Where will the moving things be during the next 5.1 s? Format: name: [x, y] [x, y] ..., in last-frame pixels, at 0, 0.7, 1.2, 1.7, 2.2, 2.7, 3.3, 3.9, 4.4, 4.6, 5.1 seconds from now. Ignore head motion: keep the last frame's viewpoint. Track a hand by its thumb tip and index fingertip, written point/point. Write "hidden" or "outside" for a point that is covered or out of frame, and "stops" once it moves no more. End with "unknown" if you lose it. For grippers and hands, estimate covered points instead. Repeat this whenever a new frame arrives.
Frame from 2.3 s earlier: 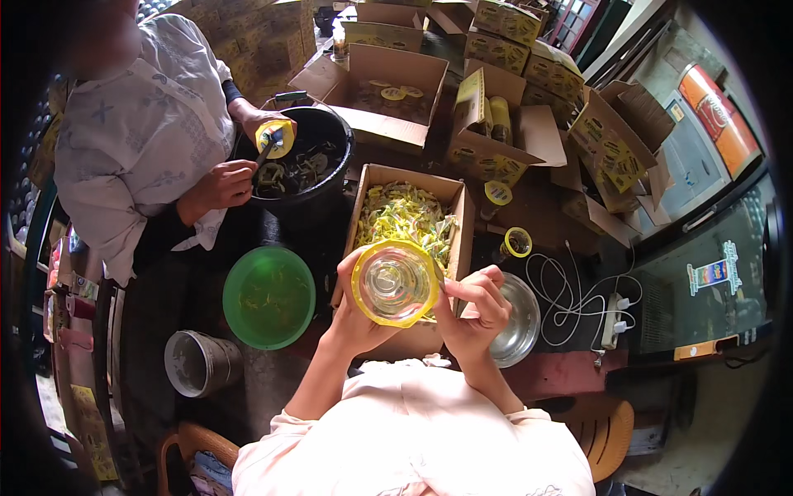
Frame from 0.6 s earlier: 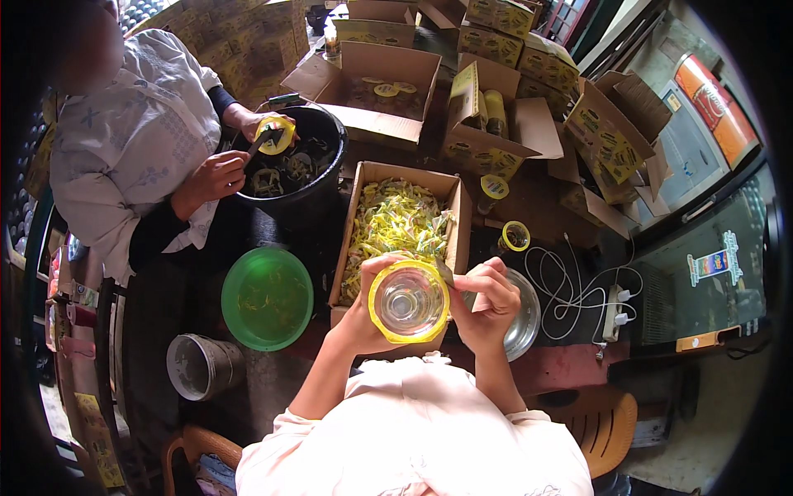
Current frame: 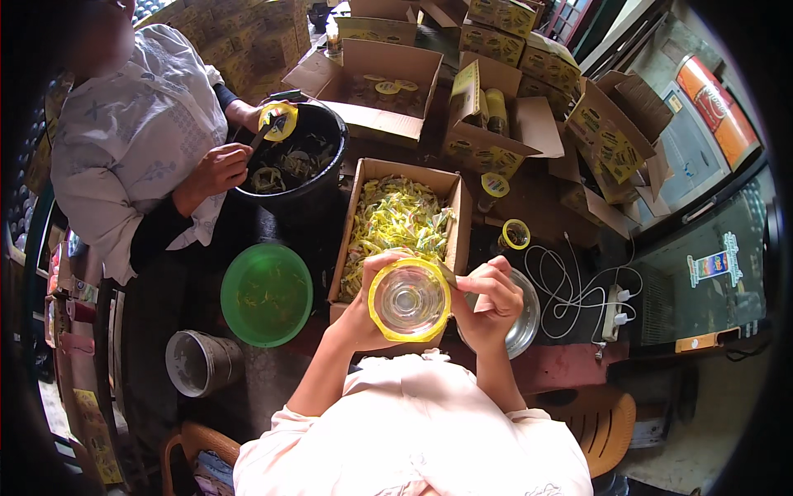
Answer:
clear plastic cup with yellow rim: [410, 299] [413, 288] [406, 296] [409, 302] [414, 289] [415, 289] [409, 289] [409, 286] [405, 282] [407, 284] [407, 295]
small metal blade: [449, 275] [451, 266] [446, 273] [446, 275] [453, 271] [452, 269] [449, 276] [432, 294] [446, 280] [433, 291] [427, 294]
left hand: [430, 328]/[419, 270] [427, 321]/[409, 253] [432, 326]/[406, 257] [428, 325]/[416, 273] [432, 319]/[417, 259] [435, 317]/[412, 257] [432, 322]/[408, 260] [436, 317]/[417, 256] [432, 316]/[420, 249] [429, 318]/[417, 252] [430, 327]/[420, 268]
right hand: [444, 286]/[453, 285] [449, 278]/[455, 277] [445, 284]/[451, 285] [446, 287]/[452, 285] [449, 283]/[457, 283] [449, 281]/[456, 282] [449, 284]/[455, 289] [447, 295]/[447, 302] [461, 276]/[470, 282] [447, 293]/[449, 301] [444, 293]/[442, 302]

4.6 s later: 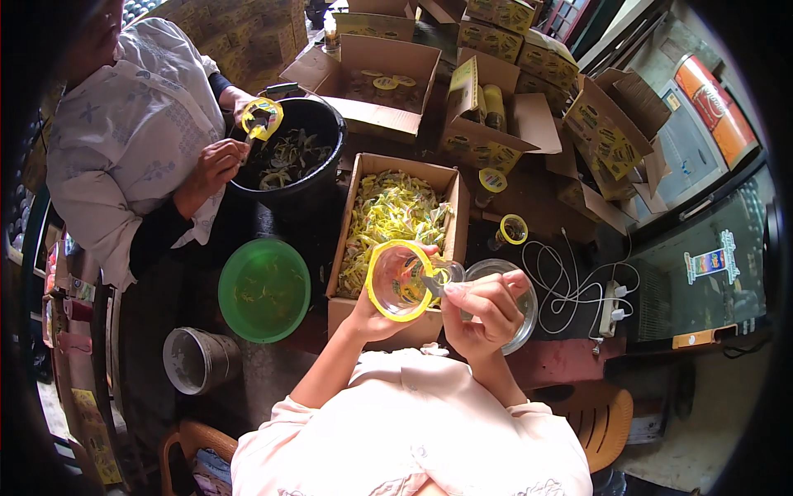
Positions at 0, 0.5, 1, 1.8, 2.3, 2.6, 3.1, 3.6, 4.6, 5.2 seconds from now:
small metal blade: [434, 286] [427, 290] [448, 271] [435, 266] [439, 263] [446, 262] [443, 264] [446, 263] [445, 267] [440, 269]
left hand: [429, 314]/[417, 247] [430, 323]/[420, 263] [432, 321]/[425, 255] [432, 309]/[405, 247] [428, 307]/[415, 256] [430, 307]/[417, 254] [426, 309]/[415, 256] [428, 310]/[412, 252] [428, 322]/[425, 267] [425, 315]/[415, 269]
right hand: [447, 289]/[450, 297] [444, 288]/[443, 298] [450, 277]/[457, 284] [444, 270]/[448, 278] [442, 271]/[446, 277] [443, 270]/[452, 271] [443, 272]/[451, 274] [446, 272]/[452, 275] [447, 278]/[452, 278] [443, 281]/[449, 280]

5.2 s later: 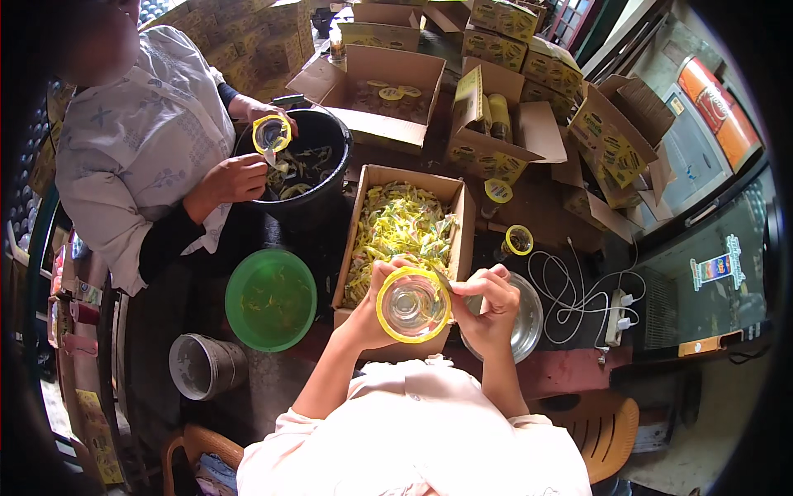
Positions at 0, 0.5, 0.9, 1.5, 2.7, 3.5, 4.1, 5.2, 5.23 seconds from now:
clear plastic cup with yellow rim: [414, 305] [416, 296] [414, 291] [409, 291] [408, 277] [412, 284] [414, 292] [407, 291] [407, 290]
small metal blade: [444, 280] [452, 276] [451, 276] [449, 278] [453, 269] [453, 277] [453, 275] [459, 271] [459, 272]
left hand: [430, 326]/[420, 281] [431, 326]/[419, 271] [433, 325]/[419, 265] [431, 321]/[417, 270] [428, 314]/[416, 248] [426, 319]/[412, 260] stops

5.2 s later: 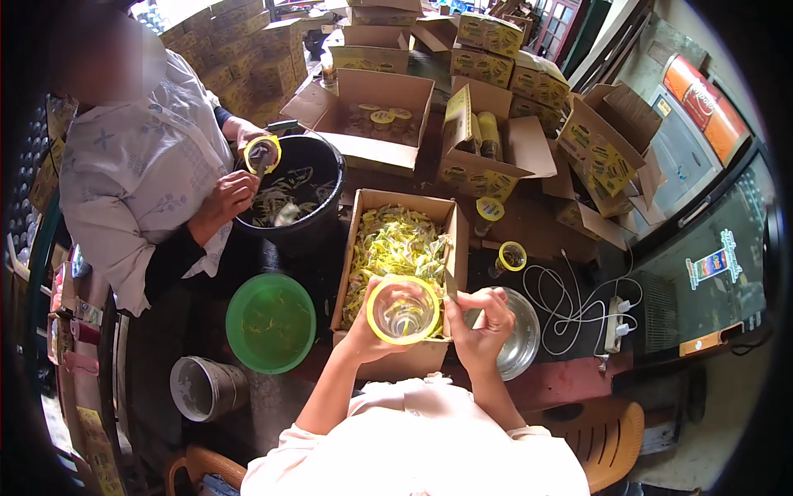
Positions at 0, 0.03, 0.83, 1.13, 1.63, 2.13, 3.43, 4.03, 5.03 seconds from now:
clear plastic cup with yellow rim: [403, 310] [403, 309] [391, 284] [365, 233] [368, 185] [403, 247] [413, 268] [404, 287] [405, 323]
small metal blade: [451, 289] [451, 290] [471, 288] [470, 286] [480, 279] [468, 281] [468, 278] [456, 293] [445, 308]
left hand: [422, 347]/[408, 285] [421, 344]/[406, 284] [412, 302]/[387, 250] [390, 255]/[359, 210] [337, 188]/[359, 173] [377, 243]/[398, 232] [433, 292]/[404, 250] [434, 311]/[392, 262] [438, 347]/[394, 297]
right hand: [447, 303]/[454, 304] [448, 303]/[455, 304] [464, 300]/[473, 302] [462, 300]/[475, 301] [469, 294]/[479, 291] [461, 297]/[470, 295] [464, 293]/[472, 292] [460, 302]/[462, 302] [445, 320]/[451, 323]

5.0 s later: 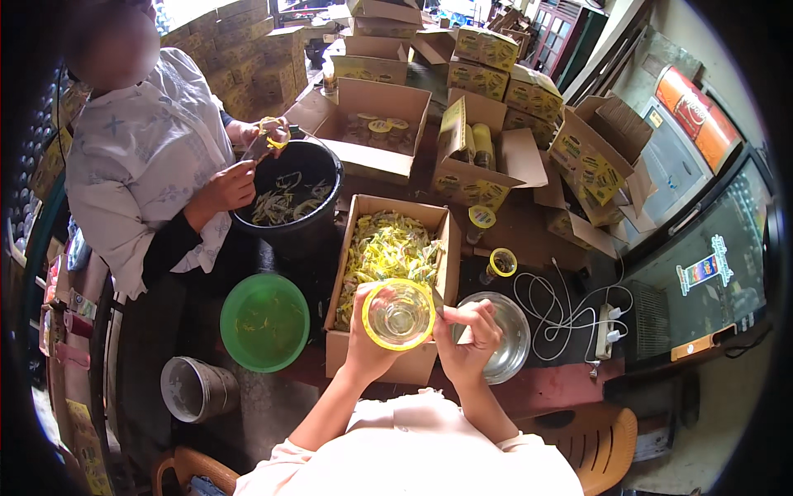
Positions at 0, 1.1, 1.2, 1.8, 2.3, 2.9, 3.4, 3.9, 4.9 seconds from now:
clear plastic cup with yellow rim: [399, 315] [403, 329] [403, 329] [413, 309] [397, 286] [411, 287] [389, 282] [358, 287] [390, 269]
small metal blade: [437, 300] [439, 315] [439, 313] [461, 279] [464, 276] [448, 274] [450, 267] [425, 290] [452, 316]
left hand: [431, 340]/[388, 290] [422, 353]/[402, 309] [420, 352]/[402, 308] [424, 333]/[413, 285] [414, 316]/[393, 264] [423, 314]/[408, 266] [410, 309]/[387, 262] [382, 306]/[351, 263] [368, 251]/[401, 256]
right hand: [437, 313]/[443, 315] [442, 325]/[445, 324] [442, 322]/[444, 322] [464, 293]/[470, 292] [461, 289]/[468, 288] [451, 289]/[454, 285] [462, 280]/[463, 274] [429, 300]/[426, 297] [456, 328]/[459, 325]

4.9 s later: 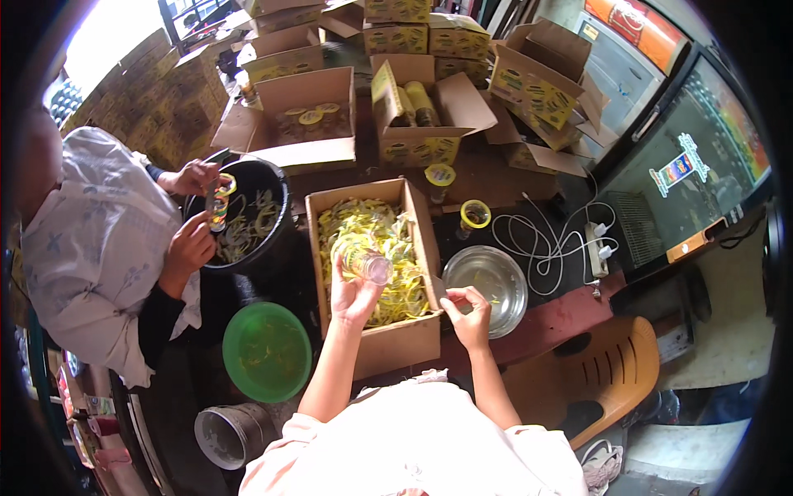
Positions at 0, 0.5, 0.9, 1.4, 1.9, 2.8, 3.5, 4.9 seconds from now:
clear plastic cup with yellow rim: [363, 263] [464, 194] [474, 199] [475, 214] stops
small metal blade: [439, 289] [500, 289] [519, 291] [508, 286] [508, 285] [511, 286] [515, 284] [312, 291]
plastic cup with yellow lemon lid: [439, 181] [439, 181] [439, 181] [439, 181] [439, 181] [437, 180] [427, 170] [328, 292]
left hand: [335, 252]/[370, 246] [469, 196]/[449, 177] [484, 213]/[461, 182] [490, 221]/[485, 189] [484, 224]/[482, 201] [441, 193]/[422, 165] [436, 171]/[397, 159] [356, 306]/[304, 274]
right hand: [446, 299]/[449, 296] [503, 302]/[506, 296] [521, 297]/[525, 292] [513, 291]/[515, 287] [513, 290]/[515, 287] [513, 288]/[515, 283] [516, 289]/[519, 284] [341, 292]/[316, 279]

